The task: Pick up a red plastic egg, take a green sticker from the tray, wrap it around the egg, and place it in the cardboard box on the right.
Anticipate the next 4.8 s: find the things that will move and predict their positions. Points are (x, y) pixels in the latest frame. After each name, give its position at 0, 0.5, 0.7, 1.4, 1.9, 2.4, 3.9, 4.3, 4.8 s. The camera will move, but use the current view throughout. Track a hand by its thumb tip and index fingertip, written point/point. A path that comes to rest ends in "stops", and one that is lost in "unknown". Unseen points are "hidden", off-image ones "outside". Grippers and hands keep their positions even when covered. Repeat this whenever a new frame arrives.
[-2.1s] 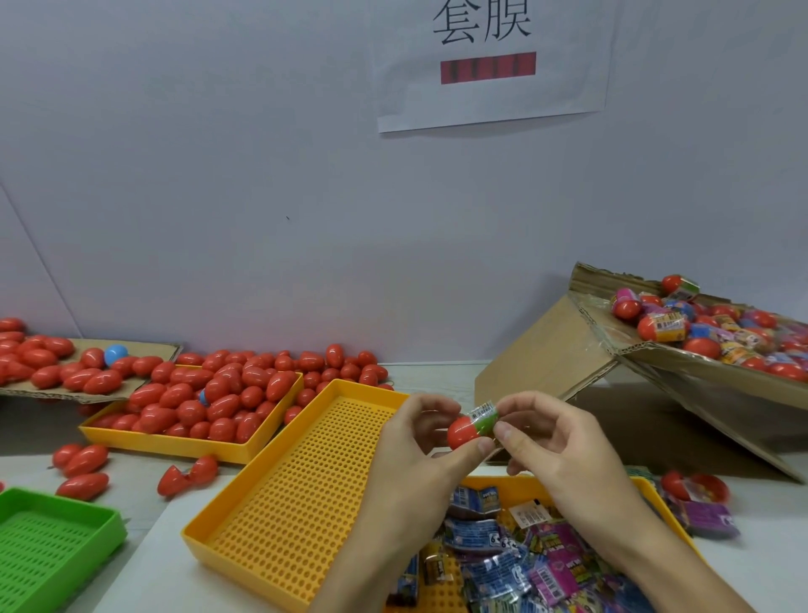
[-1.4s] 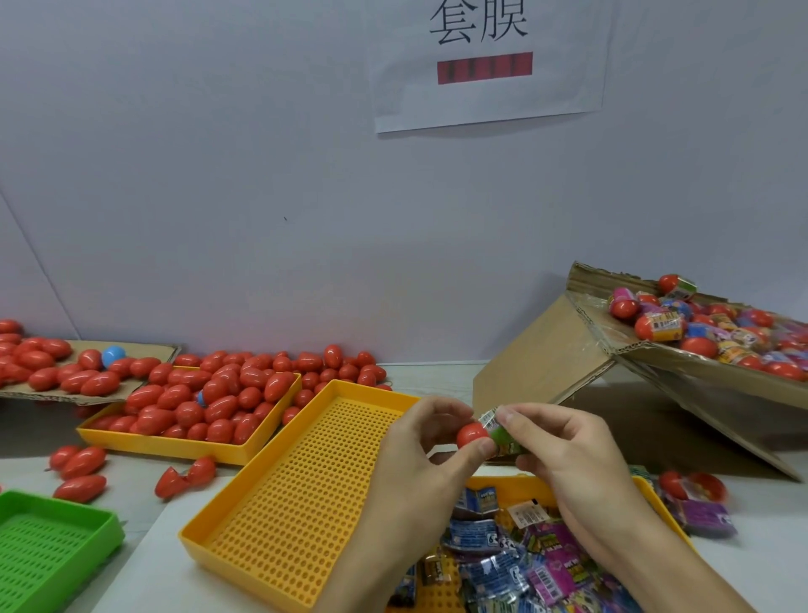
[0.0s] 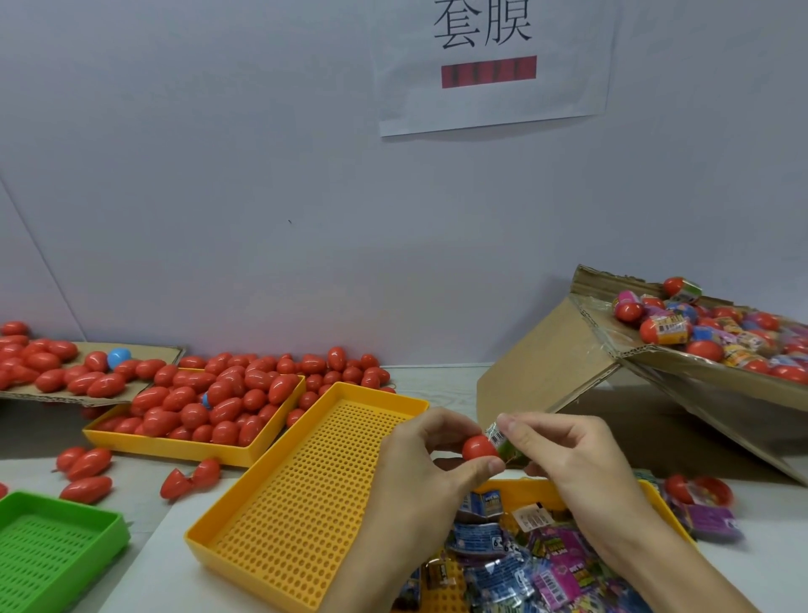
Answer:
red plastic egg: (482, 447) (479, 448) (476, 442) (459, 419) (462, 424) (471, 427) (464, 431) (474, 444) (480, 437)
green sticker sleeve: (502, 440) (497, 442) (493, 437) (474, 405) (477, 409) (484, 420) (473, 420) (486, 437) (506, 430)
left hand: (511, 459)/(490, 433) (509, 462)/(487, 436) (503, 452)/(486, 417) (484, 422)/(475, 404) (486, 422)/(476, 412) (486, 427)/(493, 411) (489, 435)/(477, 413) (508, 453)/(486, 419) (501, 446)/(485, 419)
right hand: (507, 422)/(485, 424) (507, 430)/(485, 427) (499, 435)/(483, 432) (487, 437)/(478, 399) (457, 454)/(476, 410) (464, 455)/(472, 406) (471, 455)/(468, 402) (490, 426)/(488, 432) (512, 412)/(503, 413)

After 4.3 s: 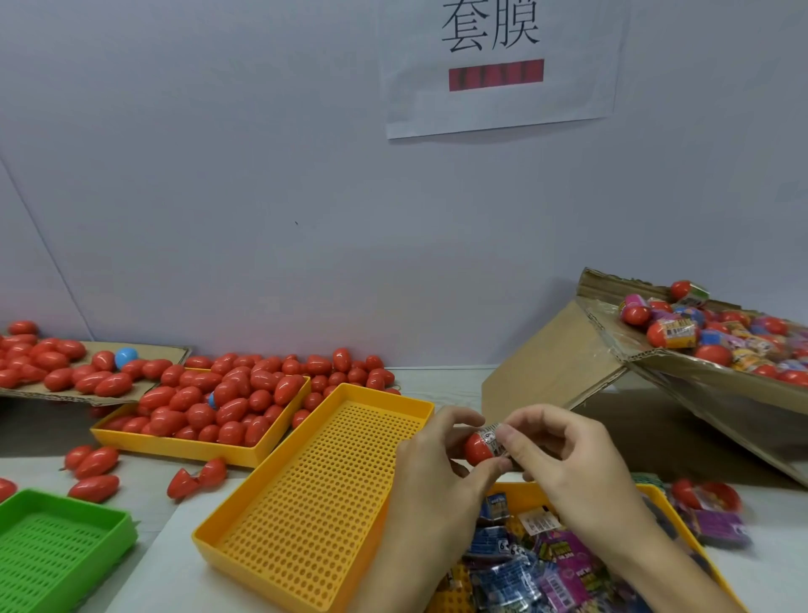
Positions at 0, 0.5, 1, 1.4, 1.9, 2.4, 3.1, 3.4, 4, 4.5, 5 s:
red plastic egg: (481, 446) (486, 439) (490, 448) (490, 452) (466, 433) (478, 428) (473, 430) (475, 427) (474, 435) (476, 422) (651, 274)
green sticker sleeve: (492, 440) (513, 433) (512, 443) (508, 446) (481, 423) (490, 418) (477, 420) (473, 425) (475, 431) (476, 420) (654, 262)
left hand: (515, 456)/(492, 421) (508, 448)/(491, 422) (518, 450)/(509, 438) (521, 459)/(510, 432) (490, 426)/(485, 418) (499, 424)/(492, 421) (492, 419)/(508, 429) (489, 418)/(506, 430) (463, 413)/(498, 427) (465, 412)/(479, 416) (664, 227)/(615, 268)
right hand: (497, 428)/(494, 435) (518, 414)/(510, 416) (513, 424)/(513, 400) (511, 432)/(510, 411) (488, 448)/(492, 394) (470, 464)/(496, 377) (472, 468)/(487, 390) (469, 469)/(487, 390) (467, 468)/(482, 387) (475, 444)/(484, 383) (497, 427)/(493, 392)

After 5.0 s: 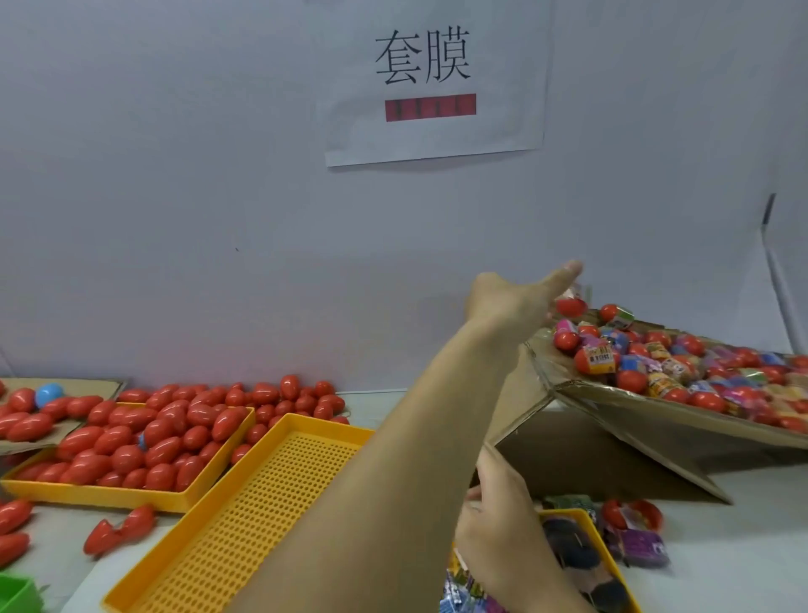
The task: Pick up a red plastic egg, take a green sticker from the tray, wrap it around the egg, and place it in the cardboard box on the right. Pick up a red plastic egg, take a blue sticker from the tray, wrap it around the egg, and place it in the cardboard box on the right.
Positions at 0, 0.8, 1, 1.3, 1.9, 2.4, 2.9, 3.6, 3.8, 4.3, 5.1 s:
red plastic egg: (323, 389) (351, 387) (360, 386) (373, 385) (409, 456) (402, 452) (326, 467) (334, 466) (339, 467) (361, 475) (372, 481)
blue sticker sleeve: (417, 581) (417, 581) (417, 581) (417, 581) (417, 581) (417, 581) (417, 581) (407, 587) (416, 553) (438, 472) (431, 488)
left hand: (578, 263)/(541, 299) (347, 406)/(324, 400) (338, 394)/(318, 389) (387, 367)/(369, 372) (427, 470)/(412, 439) (397, 443)/(417, 442) (322, 463)/(350, 440) (332, 457)/(357, 441) (337, 457)/(361, 444) (405, 458)/(396, 472) (421, 474)/(417, 498)
right hand: (431, 462)/(428, 425) (418, 494)/(402, 500) (425, 487)/(408, 495) (415, 499)/(407, 522) (424, 458)/(416, 439) (439, 454)/(419, 441) (381, 545)/(388, 557) (381, 588)/(386, 577) (393, 569)/(391, 571) (434, 464)/(428, 465) (428, 489)/(415, 431)

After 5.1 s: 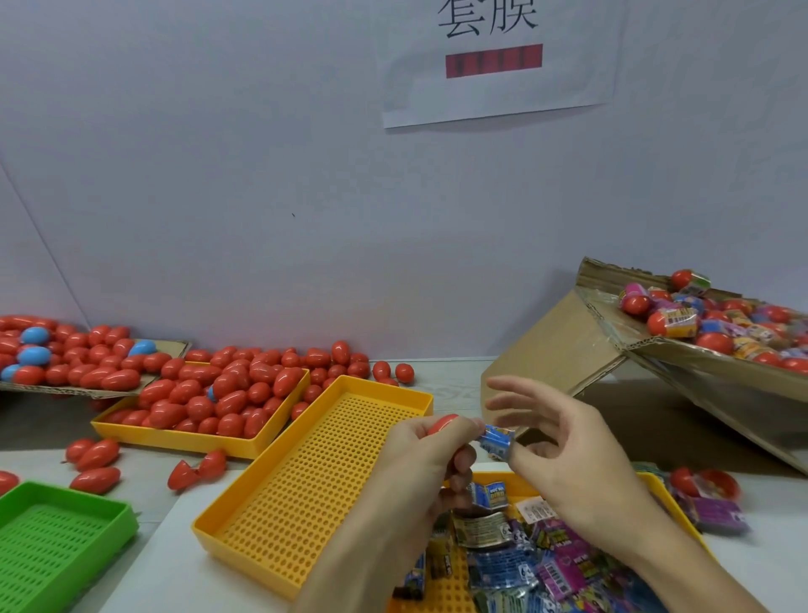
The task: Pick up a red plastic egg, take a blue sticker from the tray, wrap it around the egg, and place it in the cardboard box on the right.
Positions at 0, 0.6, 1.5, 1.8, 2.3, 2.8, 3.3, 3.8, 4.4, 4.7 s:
red plastic egg: (443, 427) (446, 439) (445, 433) (442, 430) (442, 431) (438, 427) (462, 432) (473, 436) (480, 432) (481, 434)
blue sticker sleeve: (496, 442) (493, 464) (510, 437) (500, 435) (492, 439) (488, 440) (510, 420) (495, 426) stops
left hand: (491, 424)/(490, 444) (494, 450)/(484, 468) (507, 451)/(491, 426) (489, 421)/(491, 422) (482, 426)/(484, 437) (477, 422)/(477, 432) (469, 429)/(474, 433) (491, 434)/(478, 415) (496, 427)/(477, 402) (501, 434)/(476, 402)
right hand: (494, 442)/(483, 383) (484, 479)/(465, 398) (503, 409)/(498, 384) (507, 416)/(493, 384) (500, 421)/(495, 379) (502, 429)/(501, 379) (515, 406)/(527, 372) (500, 424)/(506, 381) stops

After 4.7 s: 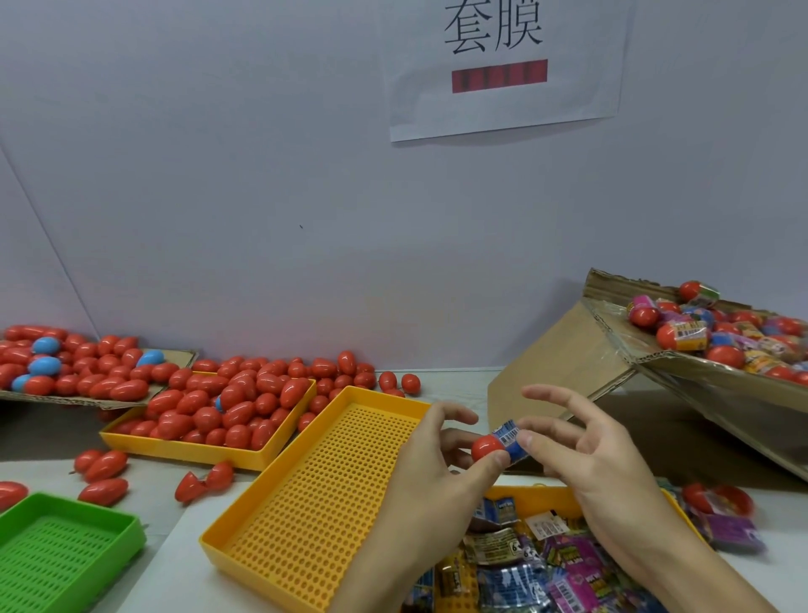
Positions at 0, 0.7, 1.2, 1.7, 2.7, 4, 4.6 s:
red plastic egg: (490, 449) (491, 450) (492, 452) (490, 451) (487, 450) (487, 448) (474, 432)
blue sticker sleeve: (510, 441) (513, 443) (512, 445) (509, 443) (506, 439) (506, 441) (489, 420)
left hand: (510, 449)/(485, 416) (512, 449)/(496, 437) (513, 451)/(497, 438) (513, 450)/(495, 434) (513, 451)/(491, 424) (513, 448)/(508, 425) (494, 429)/(486, 419)
right hand: (513, 436)/(518, 390) (519, 429)/(522, 388) (519, 433)/(517, 395) (510, 431)/(514, 399) (517, 433)/(512, 398) (507, 433)/(507, 398) (474, 468)/(485, 395)

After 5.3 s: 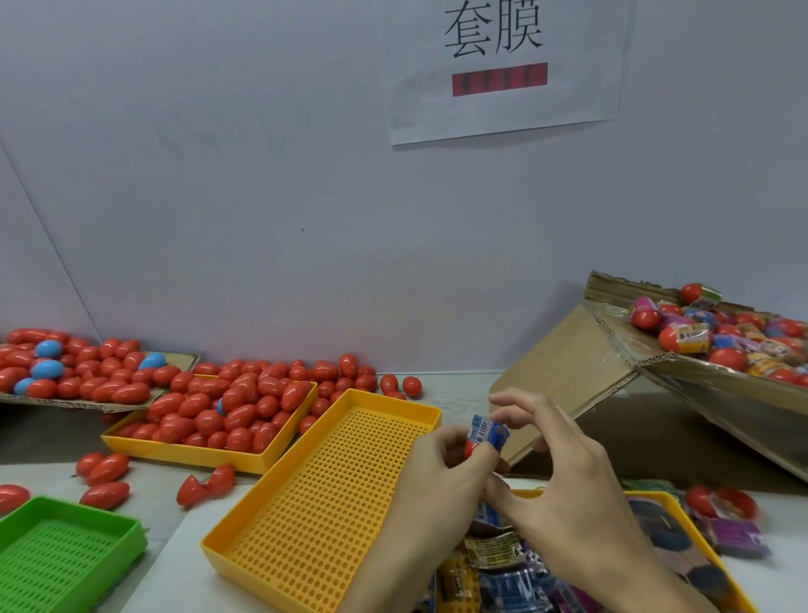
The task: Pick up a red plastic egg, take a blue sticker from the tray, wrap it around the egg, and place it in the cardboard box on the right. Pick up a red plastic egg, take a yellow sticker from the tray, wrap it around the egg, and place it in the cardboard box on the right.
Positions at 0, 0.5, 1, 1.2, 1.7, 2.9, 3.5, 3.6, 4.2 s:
red plastic egg: (412, 387) (412, 387) (412, 387) (412, 387) (412, 387) (416, 382) (449, 366) (471, 367) (434, 442)
left hand: (493, 445)/(510, 439) (487, 419)/(514, 428) (494, 424)/(515, 443) (495, 421)/(514, 449) (476, 417)/(508, 433) (423, 384)/(411, 369) (451, 371)/(445, 364) (480, 370)/(473, 357) (430, 431)/(439, 423)
right hand: (475, 486)/(482, 403) (473, 482)/(483, 409) (472, 485)/(490, 406) (472, 482)/(491, 404) (475, 464)/(490, 395) (494, 456)/(485, 436) (526, 439)/(507, 436) (545, 441)/(518, 443) (461, 554)/(480, 541)

